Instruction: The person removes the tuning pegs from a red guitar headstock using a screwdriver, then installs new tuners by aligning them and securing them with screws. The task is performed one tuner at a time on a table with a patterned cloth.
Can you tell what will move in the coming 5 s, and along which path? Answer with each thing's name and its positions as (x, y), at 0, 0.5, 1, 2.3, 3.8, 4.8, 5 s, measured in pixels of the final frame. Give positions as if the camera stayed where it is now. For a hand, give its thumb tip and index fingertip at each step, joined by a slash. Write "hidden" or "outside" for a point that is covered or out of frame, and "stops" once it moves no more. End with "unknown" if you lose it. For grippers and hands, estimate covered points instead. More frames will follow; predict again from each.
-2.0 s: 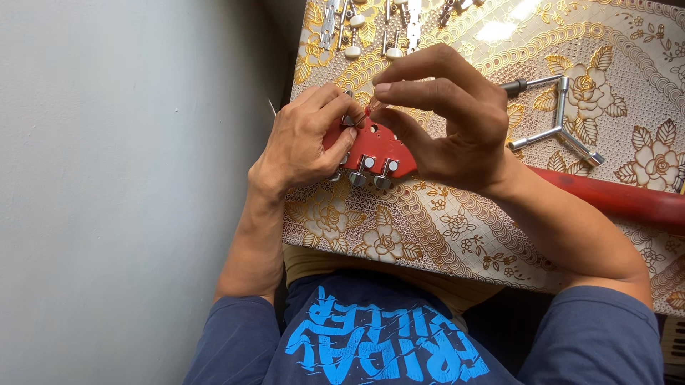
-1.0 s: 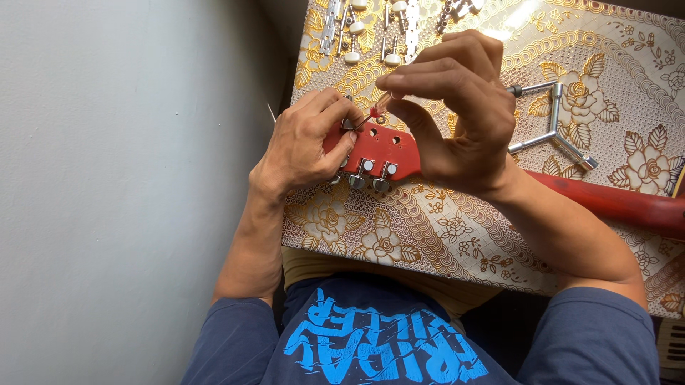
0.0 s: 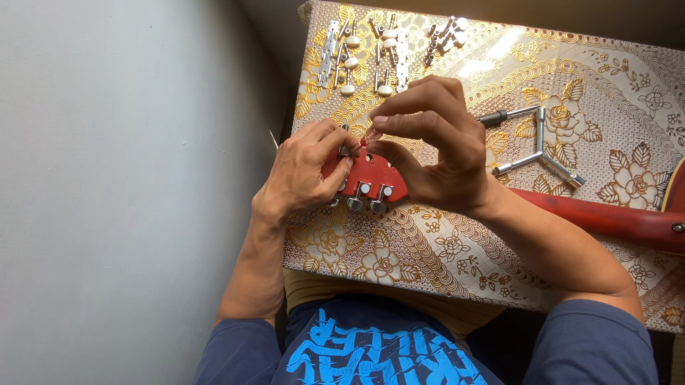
right hand: (373, 134)/(380, 128) (366, 135)/(383, 127) (368, 135)/(381, 129) (371, 134)/(384, 127) (390, 124)/(371, 134) (364, 149)/(373, 134) (374, 133)/(379, 125)

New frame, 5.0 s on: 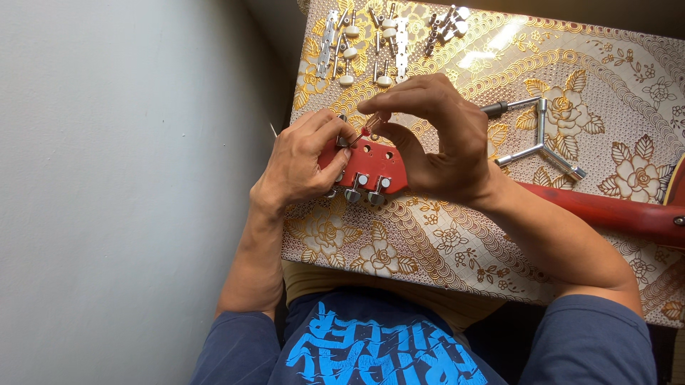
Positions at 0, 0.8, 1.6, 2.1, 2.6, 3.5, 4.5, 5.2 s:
small screwdriver with clear and red handle: (369, 128) (369, 124) (386, 119) hidden hidden hidden hidden hidden
left hand: (344, 150)/(349, 144) (344, 149)/(348, 142) (345, 149)/(349, 142) (340, 135)/(353, 131) (340, 133)/(355, 119) (335, 150)/(358, 116) (328, 130)/(349, 106) (338, 123)/(336, 132)
right hand: (370, 121)/(375, 112) (366, 125)/(386, 111) (387, 118)/(390, 106) (356, 156)/(357, 150) (350, 148)/(354, 149) (349, 150)/(354, 151) (346, 144)/(349, 135) (350, 144)/(346, 134)

